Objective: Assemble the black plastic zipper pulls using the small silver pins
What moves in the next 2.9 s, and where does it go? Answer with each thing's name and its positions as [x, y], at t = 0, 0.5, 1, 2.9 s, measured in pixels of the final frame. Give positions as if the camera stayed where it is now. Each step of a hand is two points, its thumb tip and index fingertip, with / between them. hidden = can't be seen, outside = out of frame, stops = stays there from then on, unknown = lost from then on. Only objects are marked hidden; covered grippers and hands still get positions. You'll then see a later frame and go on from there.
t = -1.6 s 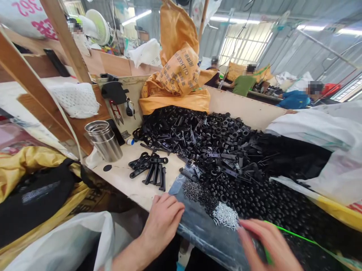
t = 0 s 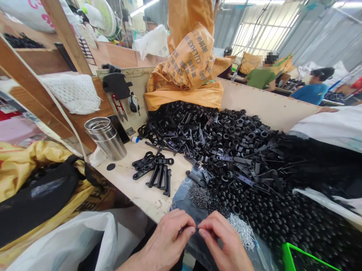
small silver pin: [197, 229] [197, 236] [197, 229] [198, 221]
left hand: [191, 228]/[194, 235] [191, 236]/[195, 243] [198, 229]/[196, 232] [182, 210]/[177, 217]
right hand: [202, 228]/[201, 234] [202, 235]/[199, 241] [201, 230]/[199, 236] [203, 224]/[200, 223]

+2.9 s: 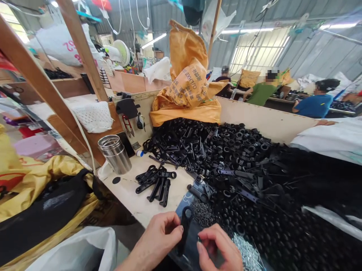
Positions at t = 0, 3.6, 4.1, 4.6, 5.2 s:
black plastic zipper pull with ring end: [184, 229] [189, 257] stops
left hand: [182, 227]/[177, 234] [194, 269]/[206, 253] outside/[206, 254] outside/[205, 257] outside/[204, 248]

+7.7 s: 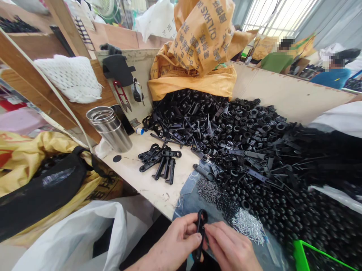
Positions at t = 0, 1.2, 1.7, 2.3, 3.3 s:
black plastic zipper pull with ring end: [200, 232] [193, 208] [189, 206] [189, 206] [171, 207]
small silver pin: hidden hidden hidden [205, 212] [186, 208]
left hand: [207, 237]/[214, 227] [202, 211]/[199, 196] [197, 208]/[194, 213] [207, 210]/[202, 213] [187, 204]/[188, 211]
right hand: [213, 234]/[205, 234] [221, 223]/[214, 217] [215, 216]/[209, 216] [211, 214]/[205, 217] [203, 216]/[198, 215]

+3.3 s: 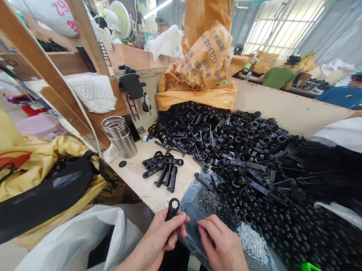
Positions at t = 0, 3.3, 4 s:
black plastic zipper pull with ring end: [171, 215] [192, 233] [199, 233]
small silver pin: [186, 217] [211, 237] [216, 238]
left hand: [187, 213]/[188, 221] [212, 232]/[202, 236] [217, 233]/[210, 237]
right hand: [203, 227]/[198, 226] [214, 242]/[211, 240] [221, 243]/[220, 245]

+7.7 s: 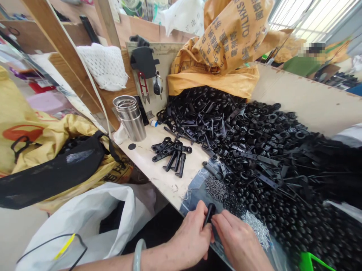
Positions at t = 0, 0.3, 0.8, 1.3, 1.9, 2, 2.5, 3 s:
left hand: [210, 227]/[210, 222] [208, 227]/[211, 221] [210, 226]/[209, 218] [216, 222]/[209, 217] [220, 221]/[206, 216] stops
right hand: [222, 220]/[216, 230] [219, 216]/[216, 225] [219, 216]/[217, 225] [220, 218]/[218, 224] [208, 225]/[210, 223] [207, 227]/[210, 222] [216, 218]/[216, 219] [210, 231]/[209, 230]

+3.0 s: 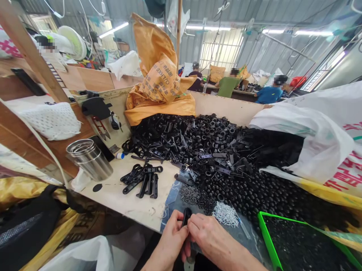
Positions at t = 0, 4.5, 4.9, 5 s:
black plastic zipper pull with ring end: [186, 221] [190, 210] stops
left hand: [195, 219]/[186, 222] [194, 205]/[196, 206] [194, 205]/[197, 207] [197, 204]/[199, 208]

